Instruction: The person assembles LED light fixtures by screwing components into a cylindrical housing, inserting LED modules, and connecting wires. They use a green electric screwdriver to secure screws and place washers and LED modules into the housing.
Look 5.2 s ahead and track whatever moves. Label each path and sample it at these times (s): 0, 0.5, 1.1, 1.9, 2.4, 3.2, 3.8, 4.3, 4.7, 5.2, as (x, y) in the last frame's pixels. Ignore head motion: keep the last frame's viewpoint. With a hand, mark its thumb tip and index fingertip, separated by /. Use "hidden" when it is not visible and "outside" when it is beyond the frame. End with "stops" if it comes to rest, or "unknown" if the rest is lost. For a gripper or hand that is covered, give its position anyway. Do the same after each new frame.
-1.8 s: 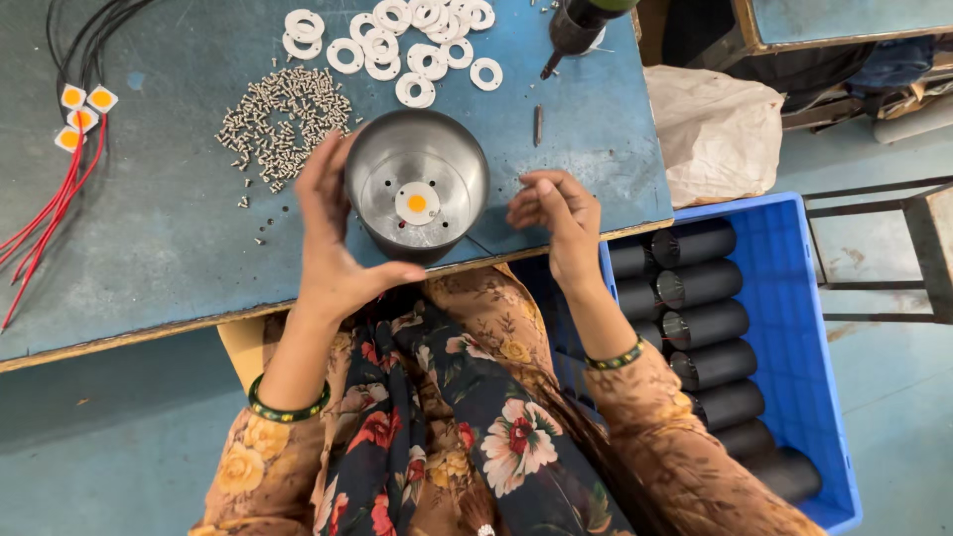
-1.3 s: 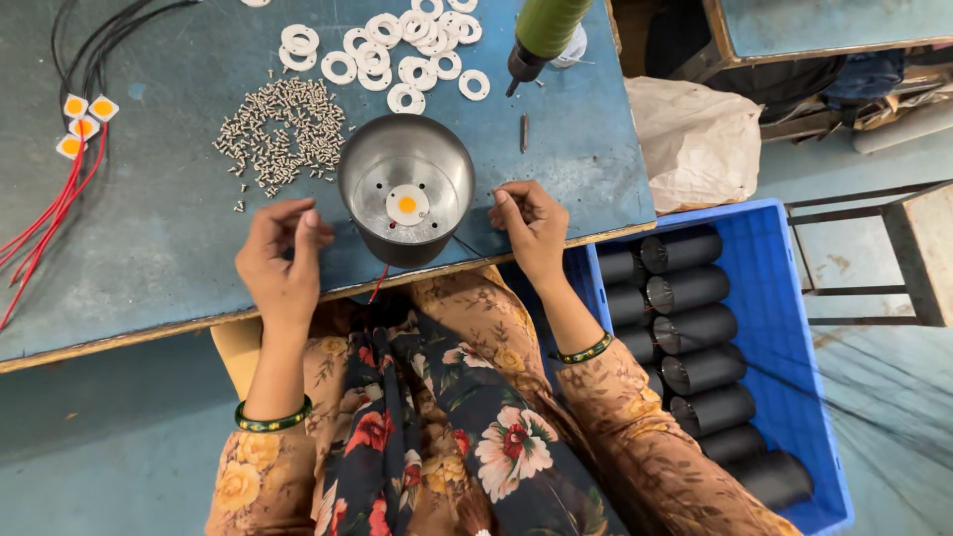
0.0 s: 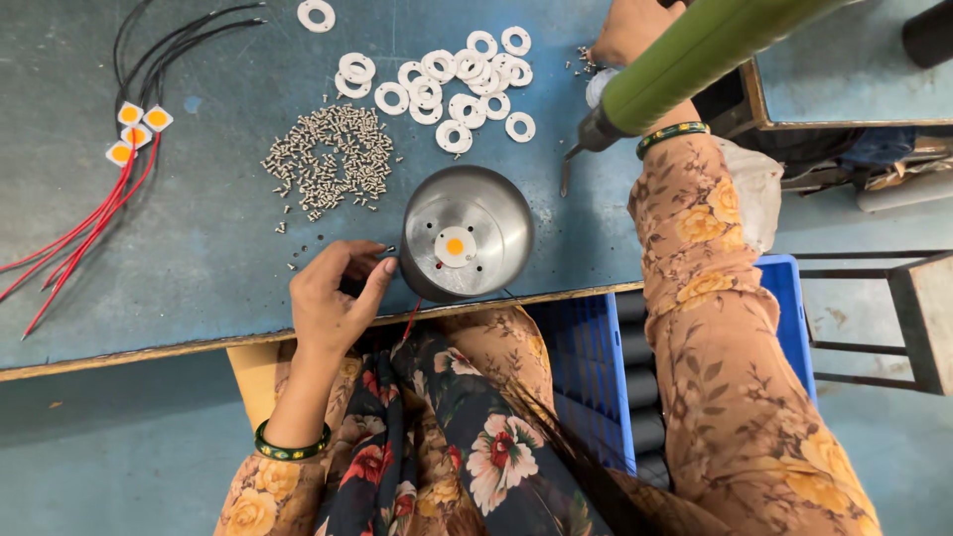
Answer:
green electric screwdriver: (685, 63) (685, 63) (685, 63) (685, 63) (685, 63) (685, 63) (685, 63) (685, 63) (685, 63) (758, 24)
left hand: (390, 260)/(375, 249) (388, 261)/(373, 252) (401, 275)/(389, 262) (399, 278)/(387, 272) (399, 277)/(390, 270) (399, 277)/(390, 269) (400, 277)/(390, 269) (397, 276)/(390, 270) (394, 275)/(381, 260) (492, 302)/(412, 193)

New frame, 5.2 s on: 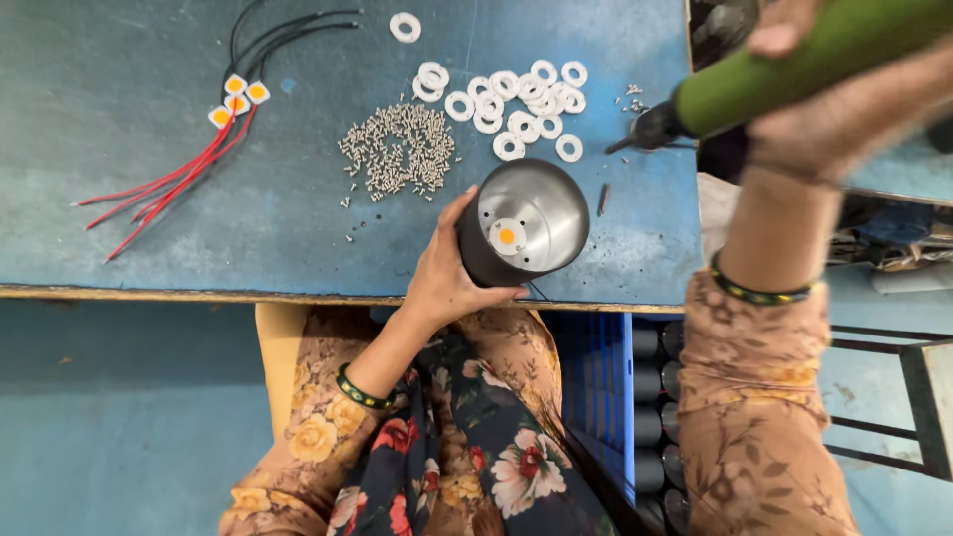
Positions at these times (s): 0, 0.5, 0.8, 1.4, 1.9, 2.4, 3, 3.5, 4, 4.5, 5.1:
black cylindrical housing with LED fitted: (523, 223) (522, 224) (524, 225) (526, 225) (528, 225) (528, 225) (531, 230) (535, 230) (539, 228) (547, 241) (547, 236)
green electric screwdriver: (804, 65) (734, 143) (724, 148) (713, 143) (710, 140) (698, 121) (671, 96) (706, 92) (791, 186) (781, 224) (769, 223)
right hand: (949, 23)/outside (878, 193)/(791, 33) (822, 190)/(757, 50) (817, 186)/(748, 47) (790, 170)/(743, 49) (758, 161)/(681, 38) (739, 132)/(641, 41) (748, 155)/(656, 61) outside/(832, 103) (947, 312)/(820, 148) (944, 297)/(818, 152)

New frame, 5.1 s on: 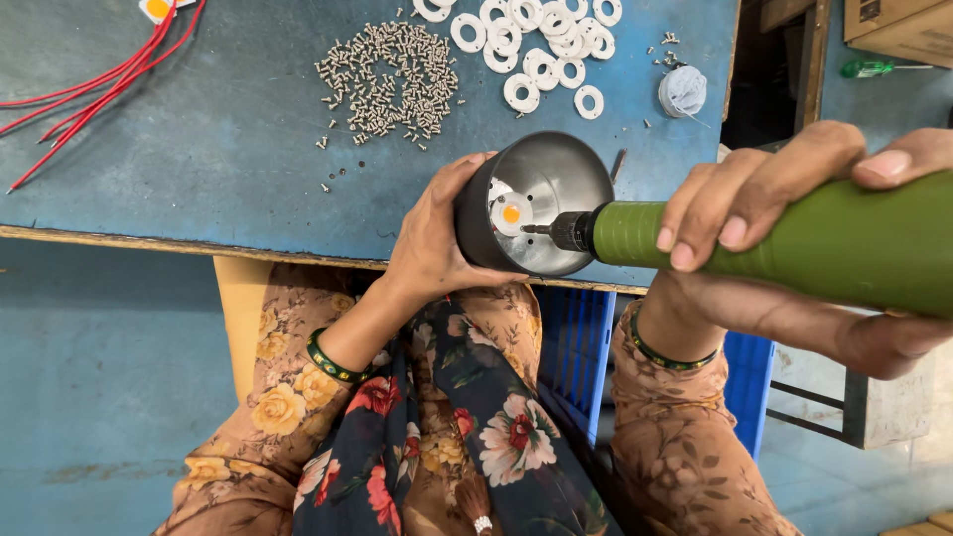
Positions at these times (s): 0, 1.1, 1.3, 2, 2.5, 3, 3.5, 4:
black cylindrical housing with LED fitted: (533, 205) (511, 191) (502, 190) (517, 74) outside stops
green electric screwdriver: (789, 238) outside outside outside outside hidden hidden hidden
left hand: (525, 280)/(476, 159) (506, 271)/(454, 148) (502, 265)/(447, 149) unknown
right hand: outside/(870, 167) (769, 180)/(843, 130) (668, 181)/(704, 157) (749, 258)/(717, 218) (898, 253)/(797, 178) (840, 292)/(707, 219) (841, 301)/(694, 275) (833, 265)/(708, 281)

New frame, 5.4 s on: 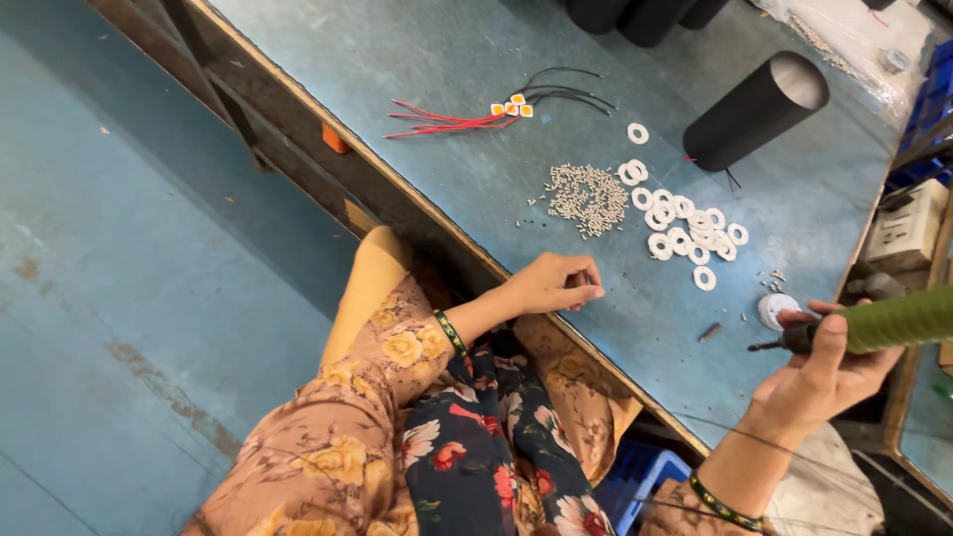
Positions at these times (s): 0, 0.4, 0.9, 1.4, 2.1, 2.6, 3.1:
green electric screwdriver: (879, 325) outside stops
left hand: (598, 293)/(592, 289) (604, 292)/(595, 289) (605, 298)/(605, 289) (601, 300)/(599, 292) (576, 319)/(576, 309) (576, 325)/(571, 320) (583, 352)/(568, 344)
right hand: (829, 320)/(875, 310) (816, 366)/(838, 362) (729, 369)/(725, 367) (723, 371)/(719, 370) (687, 379)/(683, 382) (685, 375)/(683, 378) (676, 377)/(679, 398)

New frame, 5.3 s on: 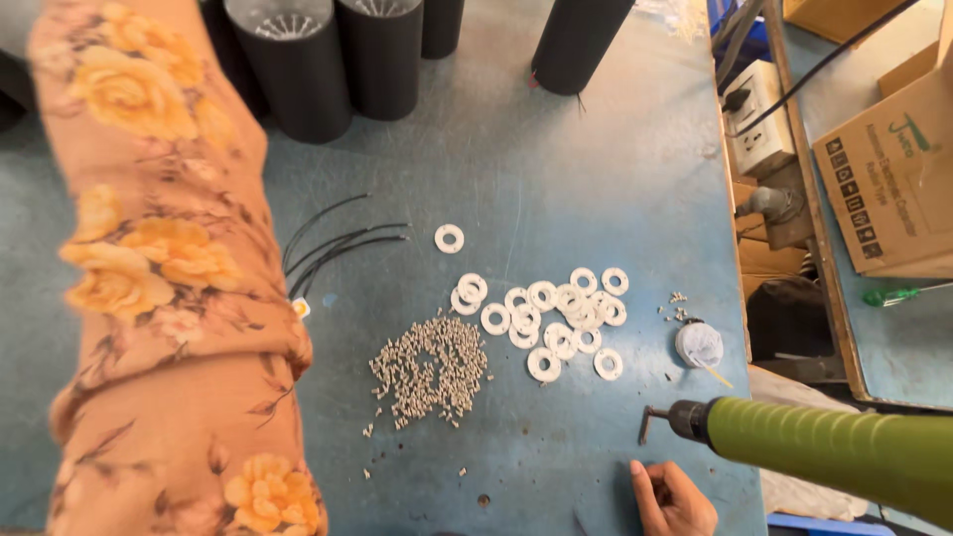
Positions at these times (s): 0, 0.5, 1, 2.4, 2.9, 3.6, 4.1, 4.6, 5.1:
empty black cylindrical housing: hidden hidden hidden (597, 474) (594, 484) (593, 477) (592, 484) (610, 485) (636, 480)
black cylindrical housing with finned end: hidden hidden hidden hidden hidden (311, 344) (369, 250) (357, 304) (357, 304)
right hand: (635, 466)/(644, 481) (637, 470)/(644, 487) (628, 454)/(634, 466) (532, 499)/(574, 457) (525, 494)/(565, 450) (524, 506)/(555, 470) (524, 512)/(550, 475) (536, 508)/(568, 469) (564, 508)/(585, 481)

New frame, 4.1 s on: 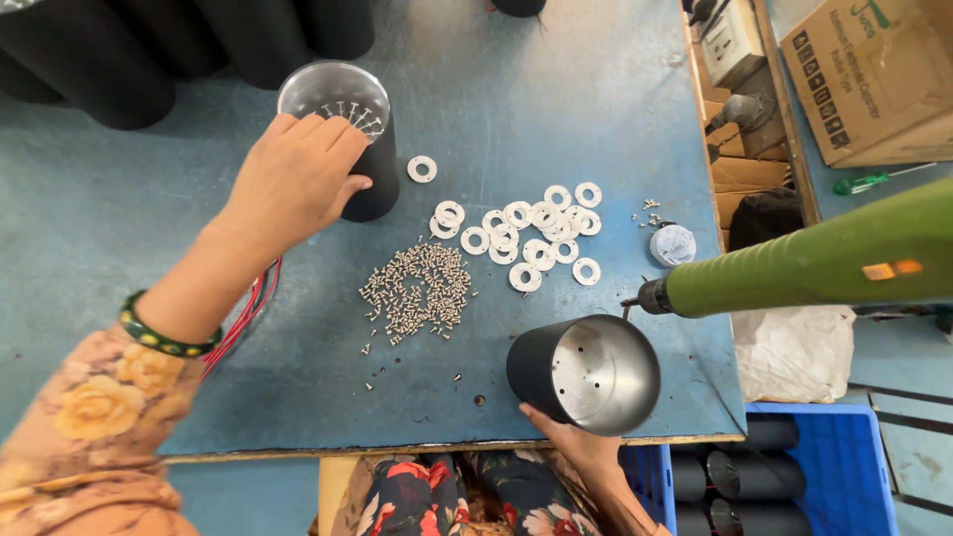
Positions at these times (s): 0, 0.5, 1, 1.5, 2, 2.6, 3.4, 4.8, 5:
empty black cylindrical housing: (584, 375) (600, 373) (623, 365) (584, 392) (581, 383) (599, 360) (598, 353) (485, 325) (485, 325)
black cylindrical housing with finned end: (343, 141) (335, 172) stops
LED chip with red and black wires: (263, 239) (263, 239) (263, 239) (263, 239) (263, 239) (263, 250) (184, 222) (563, 457) (557, 456)
left hand: (368, 188)/(363, 144) (377, 377)/(347, 341) (377, 381)/(359, 364) (369, 414)/(351, 392) (361, 405)/(348, 387) (285, 269)/(261, 255) (206, 211)/(185, 210) (545, 447)/(545, 435) (539, 447)/(538, 437)
right hand: (526, 410)/(548, 379) (538, 407)/(564, 371) (562, 404)/(580, 380) (526, 438)/(538, 412) (521, 425)/(547, 390) (539, 402)/(579, 365) (541, 392)/(574, 363) (685, 329)/(695, 321) (689, 290)/(699, 280)

